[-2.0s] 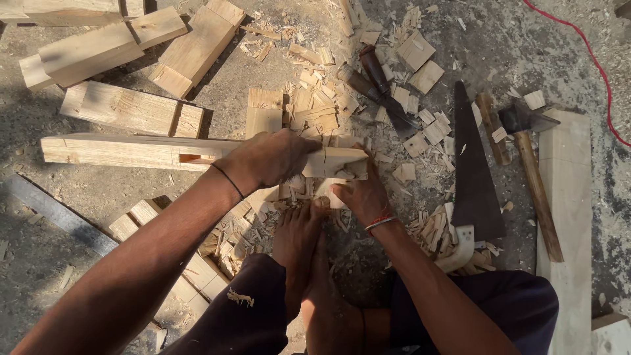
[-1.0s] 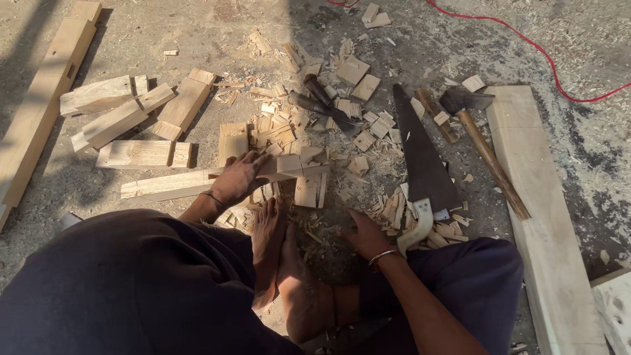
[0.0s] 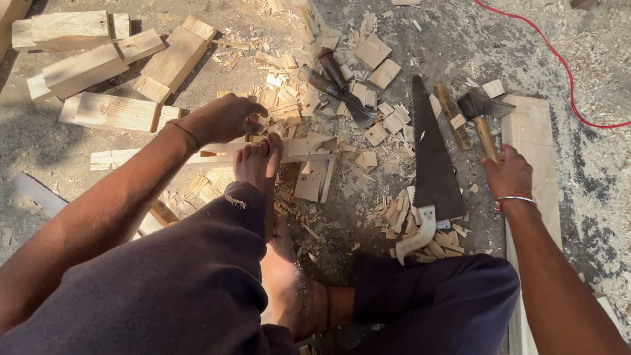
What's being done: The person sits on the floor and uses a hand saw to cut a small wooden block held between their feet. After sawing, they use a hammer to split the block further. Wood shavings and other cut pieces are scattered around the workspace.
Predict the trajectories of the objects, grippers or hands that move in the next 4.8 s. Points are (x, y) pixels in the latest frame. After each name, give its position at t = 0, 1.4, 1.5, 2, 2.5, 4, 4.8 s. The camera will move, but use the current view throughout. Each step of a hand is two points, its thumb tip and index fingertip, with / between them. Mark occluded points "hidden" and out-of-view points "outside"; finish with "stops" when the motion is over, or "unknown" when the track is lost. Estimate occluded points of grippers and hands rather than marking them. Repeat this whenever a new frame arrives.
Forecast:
adze hammer with wooden handle: (487, 140) (479, 151) (478, 147) (476, 149) (481, 149) (485, 139) (454, 231)
wide chisel with dark mushroomed handle: (344, 87) (344, 87) (344, 87) (344, 87) (338, 93) (339, 86) (393, 64)
left hand: (261, 130)/(266, 118) (316, 154)/(319, 139) (318, 152)/(321, 140) (331, 134)/(326, 124) (342, 99)/(344, 95) (329, 115)/(375, 76) (438, 84)/(410, 72)
right hand: (478, 158)/(501, 142) (474, 215)/(480, 204) (472, 213)/(478, 204) (474, 218)/(480, 214) (475, 220)/(483, 218) (456, 213)/(456, 209) (430, 199)/(429, 215)

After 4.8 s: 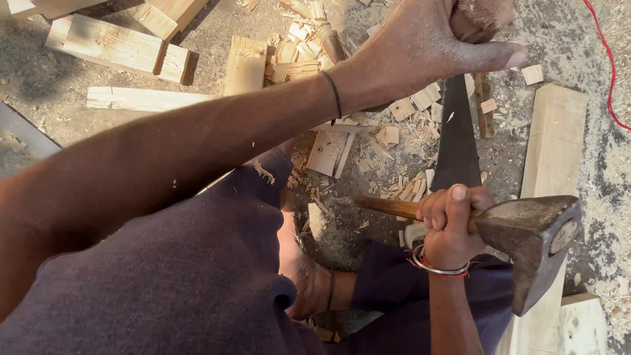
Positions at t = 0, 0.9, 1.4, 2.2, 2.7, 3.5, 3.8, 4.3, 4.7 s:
adze hammer with wooden handle: (488, 227) (503, 226) (497, 230) (510, 122) (532, 141) (496, 109) (592, 169) (513, 101) (498, 211)
wide chisel with dark mushroomed handle: (463, 25) (397, 57) (418, 64) (421, 68) (431, 51) (427, 59) (428, 63) (423, 64) (400, 69)
left hand: (510, 57)/(473, 39) (424, 67)/(409, 29) (441, 75)/(429, 48) (446, 87)/(442, 69) (448, 72)/(432, 63) (442, 84)/(426, 77) (444, 83)/(434, 76) (440, 88)/(425, 86) (431, 86)/(412, 85)
right hand: (461, 188)/(457, 205) (486, 191)/(476, 207) (469, 193)/(458, 213) (490, 108)/(492, 144) (551, 71)/(536, 114) (483, 69)/(485, 109) (581, 89)/(561, 132) (489, 99)/(489, 134) (469, 173)/(464, 196)

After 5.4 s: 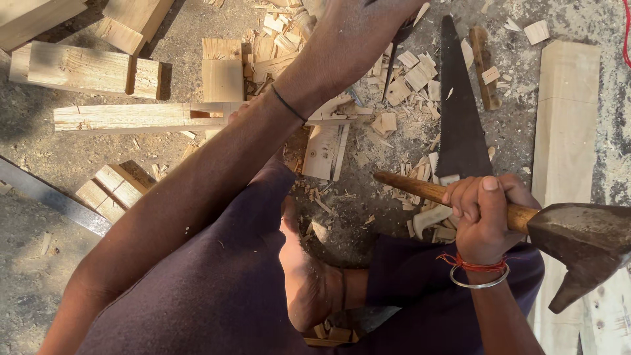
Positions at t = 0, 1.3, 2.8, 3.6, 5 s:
adze hammer with wooden handle: (523, 219) (526, 223) (500, 113) (536, 134) (507, 204)
wide chisel with dark mushroomed handle: (399, 35) (390, 50) (400, 73) (375, 58) (373, 45)
left hand: (420, 9)/(409, 21) (425, 63)/(414, 44) (427, 93)/(424, 57) (407, 75)/(401, 48) (408, 62)/(395, 52)
right hand: (492, 179)/(483, 207) (497, 181)/(489, 212) (477, 98)/(484, 120) (509, 117)/(509, 154) (477, 166)/(472, 195)

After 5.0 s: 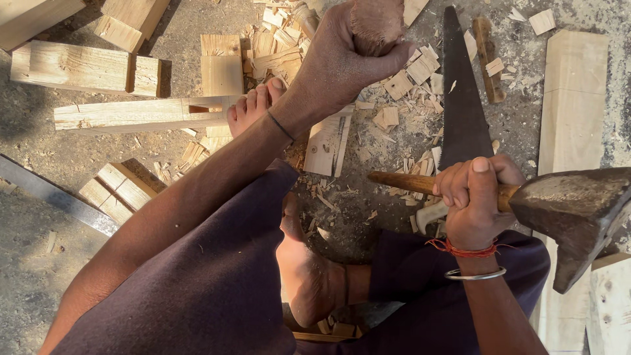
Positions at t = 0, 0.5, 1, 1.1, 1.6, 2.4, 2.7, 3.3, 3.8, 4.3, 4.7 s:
adze hammer with wooden handle: (511, 197) (507, 199) (550, 150) (519, 137) (538, 86) (551, 176) (559, 169) (559, 136) (577, 94) (507, 91) (529, 111)
wide chisel with dark mushroomed handle: (373, 37) (377, 55) (372, 46) (376, 45) (388, 43) (386, 40) (395, 41) (403, 48) (398, 54) (394, 52) (392, 49)
left hand: (409, 54)/(395, 44) (409, 74)/(395, 55) (405, 64)/(390, 56) (408, 63)/(394, 54) (413, 62)/(399, 55) (417, 57)/(402, 57) (422, 58)/(411, 56) (428, 68)/(413, 60) (424, 68)/(405, 61) (419, 67)/(405, 63) (416, 66)/(400, 64)
right hand: (480, 159)/(475, 188) (480, 159)/(475, 185) (627, 58)/(583, 124) (561, 45)/(543, 100) (567, 20)/(555, 60) outside/(594, 139) outside/(602, 140) (517, 44)/(514, 99) (501, 40)/(510, 97) (450, 63)/(471, 101) (458, 81)/(478, 113)

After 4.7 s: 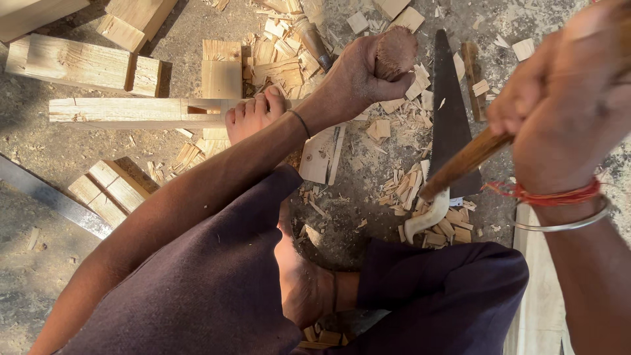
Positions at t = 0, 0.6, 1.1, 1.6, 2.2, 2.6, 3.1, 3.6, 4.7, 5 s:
adze hammer with wooden handle: (513, 128) (510, 99) (489, 179) (508, 197) (510, 191) (458, 125) (470, 127) (528, 165) (464, 140) (536, 152)
wide chisel with dark mushroomed handle: (388, 64) (377, 70) (370, 59) (374, 72) (381, 86) (374, 84) (384, 94) (375, 49) (387, 89) (390, 80)
left hand: (410, 82)/(395, 79) (397, 89)/(381, 89) (402, 82)/(386, 75) (404, 91)/(387, 85) (409, 107)/(397, 88) (407, 106)/(402, 85) (410, 110)/(398, 95) (411, 76)/(394, 51) (414, 114)/(407, 88) (414, 104)/(398, 91)
right hand: (449, 97)/(467, 128) (463, 86)/(475, 109) (456, 148)/(458, 173) (479, 161)/(476, 191) (478, 153)/(479, 185) (426, 125)/(441, 135) (436, 123)/(450, 135) (513, 118)/(495, 162) (425, 123)/(441, 129) (480, 110)/(476, 147)

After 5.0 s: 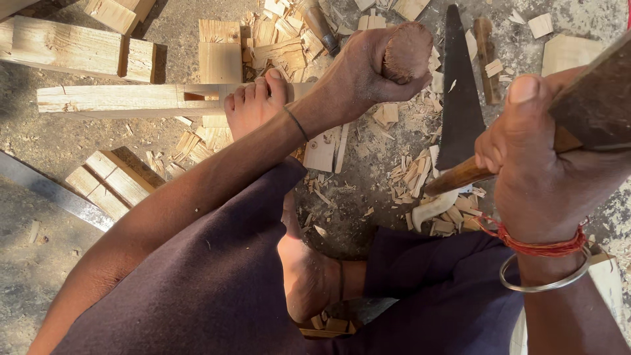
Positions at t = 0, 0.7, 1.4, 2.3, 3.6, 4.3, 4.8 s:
adze hammer with wooden handle: (562, 138) (529, 142) (559, 113) (464, 130) (506, 119) (472, 74) (464, 69)
wide chisel with dark mushroomed handle: (399, 61) (384, 53) (381, 56) (350, 66) (359, 66) (349, 48) (350, 51)
left hand: (424, 87)/(407, 73) (415, 76)/(394, 72) (408, 81)/(395, 68) (387, 84)/(376, 70) (387, 98)/(380, 70) (381, 75)/(371, 56) (379, 76)/(372, 63)
right hand: (501, 92)/(495, 133) (477, 107)/(480, 135) (509, 74)/(494, 122) (412, 126)/(418, 130) (432, 92)/(435, 102) (418, 83)/(437, 110) (413, 88)/(432, 110)

